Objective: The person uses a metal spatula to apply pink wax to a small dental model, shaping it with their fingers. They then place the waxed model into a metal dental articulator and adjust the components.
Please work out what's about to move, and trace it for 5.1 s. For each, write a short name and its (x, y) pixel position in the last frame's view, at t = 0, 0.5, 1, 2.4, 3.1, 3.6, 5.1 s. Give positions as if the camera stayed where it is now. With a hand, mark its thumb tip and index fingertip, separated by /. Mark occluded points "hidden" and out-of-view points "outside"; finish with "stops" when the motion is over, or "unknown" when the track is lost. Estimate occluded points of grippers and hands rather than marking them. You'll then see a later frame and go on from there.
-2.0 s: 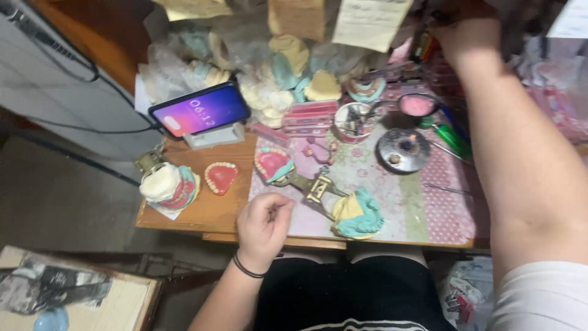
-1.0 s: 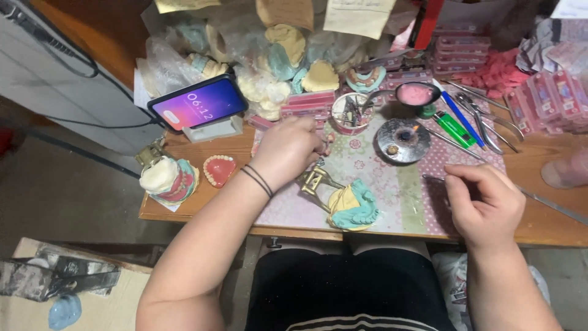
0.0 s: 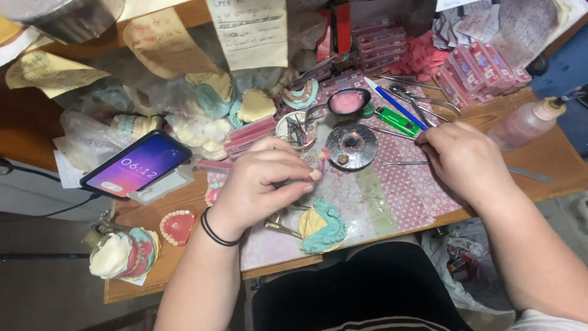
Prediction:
small pink partial denture: (319, 165) (321, 180) (329, 200) (331, 186) (331, 187) (334, 189) (314, 176)
metal wax spatula with round handle: (397, 134) (402, 147) (410, 167) (393, 154) (378, 169) (379, 166) hidden
left hand: (313, 187)/(314, 177) (307, 198)/(314, 193) (308, 212)/(325, 203) (318, 195)/(318, 189) (324, 196)/(324, 198) (326, 198)/(327, 204) (317, 193)/(310, 185)
right hand: (425, 147)/(421, 143) (440, 161)/(426, 147) (377, 199)/(408, 195) (350, 187)/(384, 192) (333, 193)/(370, 199) (346, 183)/(374, 200) (464, 241)/(477, 170)

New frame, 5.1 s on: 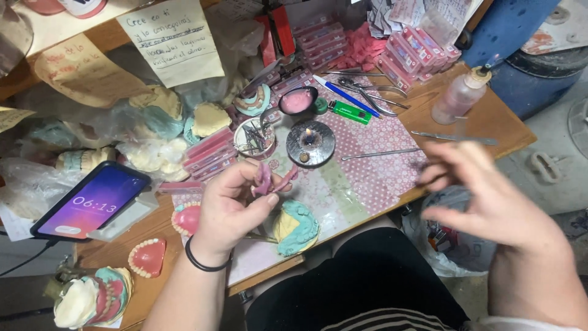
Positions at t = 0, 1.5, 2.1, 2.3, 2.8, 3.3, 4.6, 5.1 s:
small pink partial denture: (271, 180) (281, 190) (286, 199) (286, 198) (287, 193) (288, 191) (271, 187) (274, 174)
flat metal scalpel: (455, 138) (327, 179) (302, 179) (302, 179) hidden hidden hidden hidden
left hand: (277, 196)/(268, 190) (296, 201)/(274, 203) (289, 211)/(277, 214) (287, 209)/(276, 212) (285, 202)/(278, 207) (290, 198)/(282, 204) (281, 199)/(271, 185) (283, 200)/(270, 187)
right hand: (426, 215)/(425, 146) (339, 180)/(321, 176) (296, 193)/(319, 191) (295, 191)/(315, 191) (294, 185)/(312, 193) (295, 181)/(311, 195) (522, 207)/(526, 205) (419, 140)/(417, 134)

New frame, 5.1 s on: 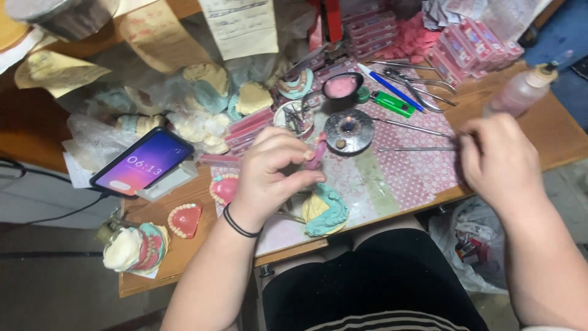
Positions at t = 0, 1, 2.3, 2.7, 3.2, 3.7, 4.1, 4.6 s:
small pink partial denture: (317, 153) (317, 142) stops
metal wax spatula with round handle: (413, 127) (421, 121) (395, 125) (391, 125) stops
left hand: (324, 179)/(312, 165) (317, 158)/(316, 149) (315, 158)/(312, 150) (304, 153)/(307, 148) (318, 157)/(312, 158) stops
right hand: (467, 139)/(465, 133) (438, 127)/(420, 114) (396, 120)/(384, 118) (394, 121)/(380, 119) stops

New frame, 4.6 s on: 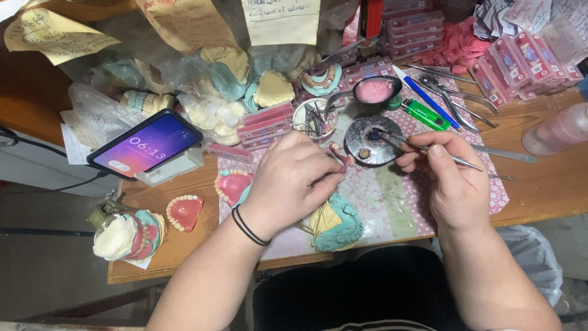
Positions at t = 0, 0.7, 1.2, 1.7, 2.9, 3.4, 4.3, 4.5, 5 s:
small pink partial denture: (342, 157) (342, 159) (343, 159) (344, 161) (346, 167) stops
metal wax spatula with round handle: (430, 150) (429, 151) (429, 152) (423, 183) (420, 191) (415, 192) (416, 194) (419, 195) (421, 196)
right hand: (432, 146)/(417, 140) (430, 146)/(416, 140) (431, 146)/(416, 140) (429, 190)/(408, 179) (428, 200)/(407, 192) (420, 200)/(400, 191) (423, 202)/(401, 189) (426, 202)/(407, 190) (430, 205)/(409, 192)

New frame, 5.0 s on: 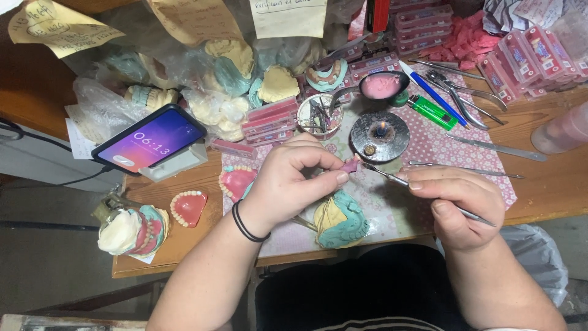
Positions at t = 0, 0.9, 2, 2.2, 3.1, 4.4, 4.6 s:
metal wax spatula with round handle: (427, 193) (431, 195) (448, 119) (438, 120) (431, 146) (432, 151) (433, 152)
right hand: (437, 202)/(415, 190) (437, 199)/(414, 189) (450, 117)/(438, 108) (435, 118)/(422, 108) (431, 141)/(413, 133) (431, 148)/(415, 138) (430, 146)/(415, 138)

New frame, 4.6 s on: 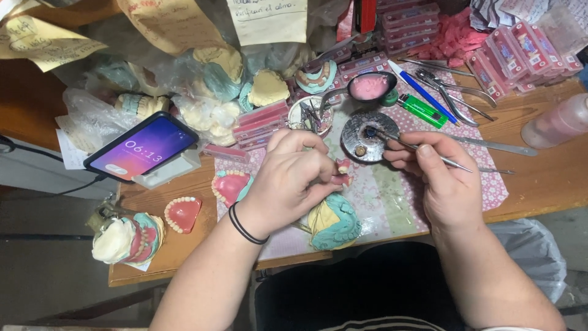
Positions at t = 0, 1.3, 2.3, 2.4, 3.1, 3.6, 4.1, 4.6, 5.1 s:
small pink partial denture: (342, 173) (338, 169) (339, 170) (340, 170) (341, 172) (340, 169) (342, 160) (350, 162) (351, 160)
metal wax spatula with round handle: (423, 151) (411, 184) (413, 184) (417, 183) (415, 182) (420, 180) (423, 150) (428, 146) (430, 147)
left hand: (344, 182)/(324, 181) (337, 180)/(347, 147) (338, 185)/(350, 147) (338, 185)/(350, 148) (339, 183)/(353, 148) (340, 185)/(349, 147) (336, 179)/(343, 138) (340, 176)/(328, 174) (338, 166)/(337, 175)
right hand: (419, 146)/(404, 137) (415, 189)/(399, 179) (417, 191)/(399, 183) (423, 189)/(404, 181) (418, 187)/(398, 181) (427, 180)/(405, 173) (416, 148)/(408, 139) (421, 142)/(413, 134) (425, 142)/(416, 135)

